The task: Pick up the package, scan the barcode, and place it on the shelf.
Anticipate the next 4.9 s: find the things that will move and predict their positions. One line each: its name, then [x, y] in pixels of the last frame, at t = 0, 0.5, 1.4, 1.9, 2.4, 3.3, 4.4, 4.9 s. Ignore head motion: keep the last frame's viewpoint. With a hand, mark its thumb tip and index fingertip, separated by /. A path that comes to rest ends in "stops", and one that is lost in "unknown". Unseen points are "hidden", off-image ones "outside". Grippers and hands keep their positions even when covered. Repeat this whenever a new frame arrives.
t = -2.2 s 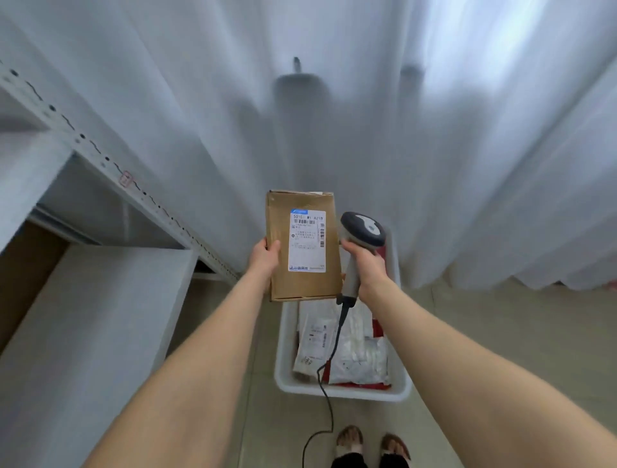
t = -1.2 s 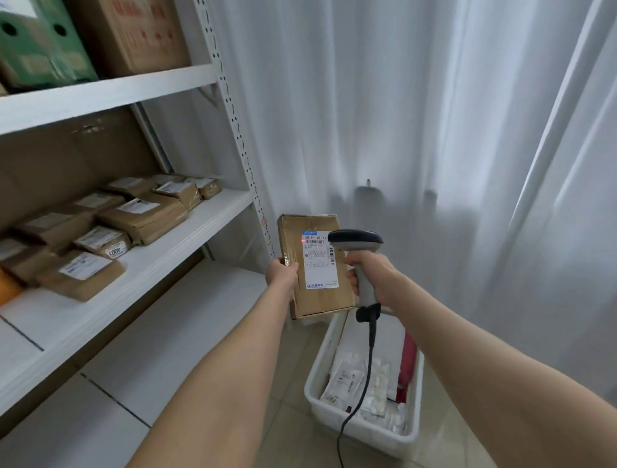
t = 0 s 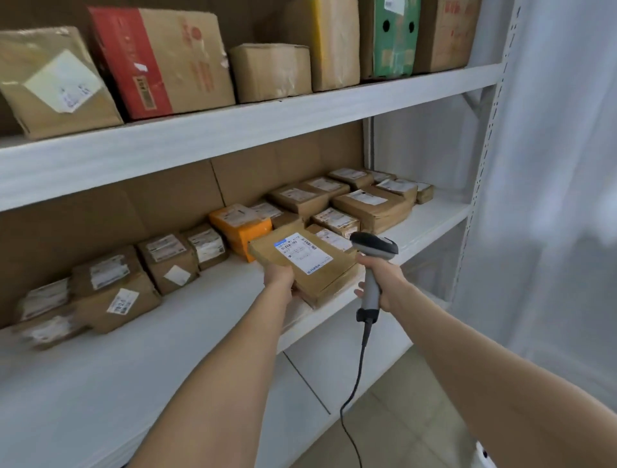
handheld barcode scanner: [372, 267] [346, 266] [404, 279] outside outside outside outside outside
flat brown cardboard box with label: [304, 261] [289, 266] [280, 265] stops
small white plastic mailer: [522, 462] [522, 462] [522, 462] [522, 462] [522, 462] [522, 462] [560, 424] outside
left hand: [289, 266]/[294, 260] [272, 266]/[275, 260] [323, 258]/[310, 249] [514, 303]/[489, 283] outside [561, 443]/[542, 423] [547, 411]/[548, 415] [616, 329]/outside
right hand: [354, 260]/[365, 265] [329, 258]/[340, 265] [386, 268]/[388, 274] [614, 331]/[599, 336] outside [608, 450]/[607, 457] [602, 434]/[604, 442] outside

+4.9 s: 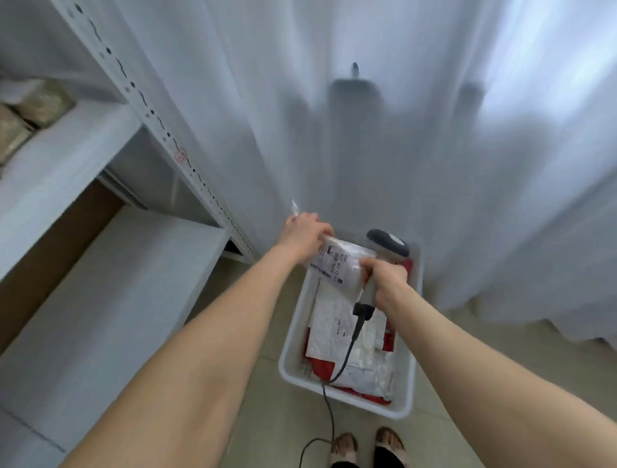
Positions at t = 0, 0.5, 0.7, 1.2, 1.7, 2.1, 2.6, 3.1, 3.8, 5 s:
handheld barcode scanner: [379, 265] [377, 196] [372, 178] [353, 168] [360, 161] [350, 166] [325, 200] [319, 448] hidden outside
small white plastic mailer: [335, 259] [306, 200] [286, 211] [273, 167] [289, 173] [280, 178] [256, 203] [215, 323] outside outside
left hand: [320, 236]/[333, 228] [293, 188]/[275, 104] [277, 213]/[275, 194] [258, 172]/[252, 168] [277, 176]/[261, 171] [268, 184]/[254, 178] [238, 208]/[224, 200] [199, 326]/[184, 307] outside outside
right hand: [357, 264]/[367, 261] [349, 200]/[361, 198] [344, 187]/[356, 180] [322, 163]/[326, 161] [324, 160]/[326, 163] [317, 167]/[320, 167] [293, 206]/[296, 201] [249, 451]/[250, 432] unknown

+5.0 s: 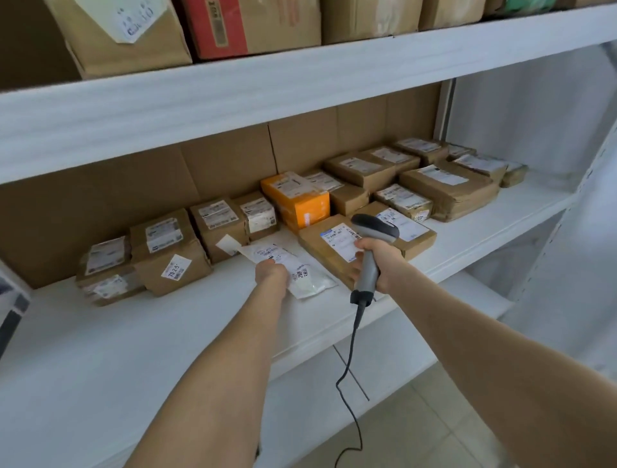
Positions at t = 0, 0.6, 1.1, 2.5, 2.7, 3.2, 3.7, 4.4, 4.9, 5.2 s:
handheld barcode scanner: [370, 251] [371, 248] [470, 278] outside outside outside outside outside outside outside
small white plastic mailer: [289, 268] [298, 265] [282, 256] stops
left hand: [281, 271]/[276, 263] [283, 253]/[274, 249] [403, 238]/[391, 224] outside outside outside outside outside outside outside
right hand: [349, 248]/[355, 252] [351, 242]/[361, 244] [450, 264]/[448, 264] outside outside outside outside outside outside outside

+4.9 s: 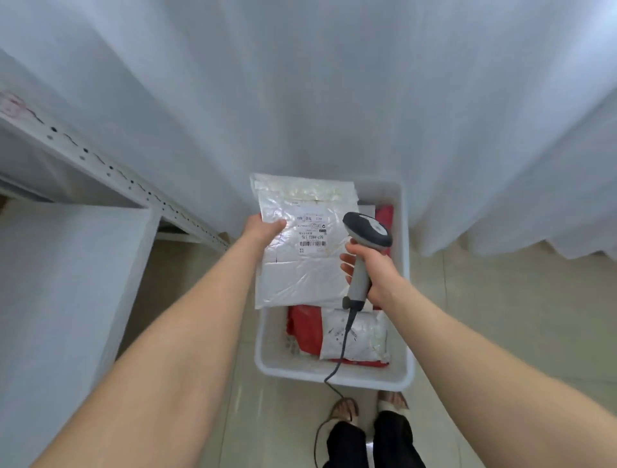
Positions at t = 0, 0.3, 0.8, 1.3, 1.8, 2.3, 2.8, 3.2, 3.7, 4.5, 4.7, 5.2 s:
handheld barcode scanner: [363, 253] [365, 202] [417, 403] hidden hidden hidden hidden hidden hidden hidden hidden hidden
shiny white bubble mailer: [306, 241] [281, 199] [135, 259] hidden hidden hidden hidden hidden hidden hidden hidden hidden
left hand: [285, 223]/[273, 221] [239, 182]/[240, 172] [45, 235]/[31, 196] unknown
right hand: [344, 248]/[347, 248] [329, 197]/[337, 193] [276, 415]/[282, 382] unknown

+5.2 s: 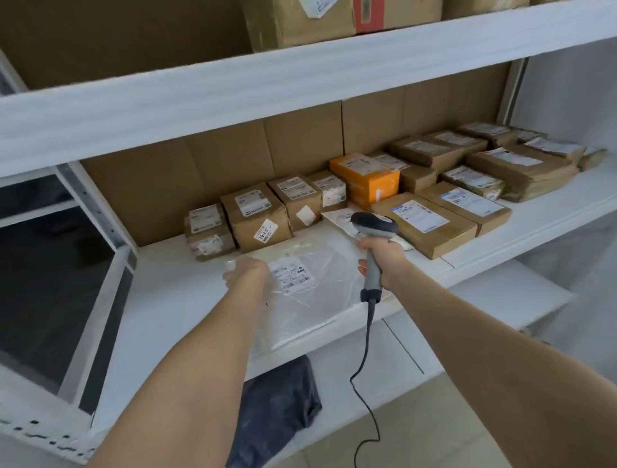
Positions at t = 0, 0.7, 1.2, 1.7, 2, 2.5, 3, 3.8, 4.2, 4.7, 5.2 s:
handheld barcode scanner: [373, 249] [400, 241] [408, 247] [605, 289] outside outside outside outside outside outside outside
shiny white bubble mailer: [301, 288] [321, 276] [321, 269] stops
left hand: [254, 270]/[246, 270] [336, 284]/[323, 255] [344, 264]/[329, 245] [506, 255]/[497, 237] outside outside outside outside outside outside outside
right hand: [355, 247]/[366, 246] [380, 238]/[392, 238] [388, 243]/[398, 242] [584, 264]/[581, 278] outside outside outside outside outside outside outside

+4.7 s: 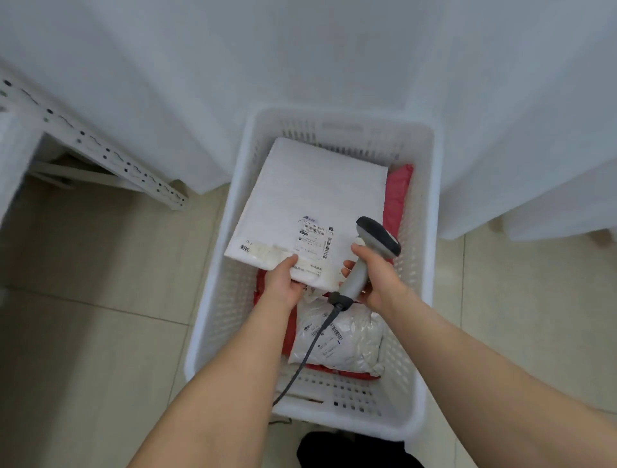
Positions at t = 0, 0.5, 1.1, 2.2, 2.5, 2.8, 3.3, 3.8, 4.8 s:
handheld barcode scanner: [366, 259] [468, 159] hidden hidden hidden hidden hidden hidden hidden
large white padded envelope: [308, 212] [221, 84] hidden hidden hidden hidden hidden hidden hidden
left hand: [302, 261]/[300, 256] [160, 162]/[179, 145] unknown
right hand: [346, 250]/[348, 256] [389, 164]/[419, 160] unknown

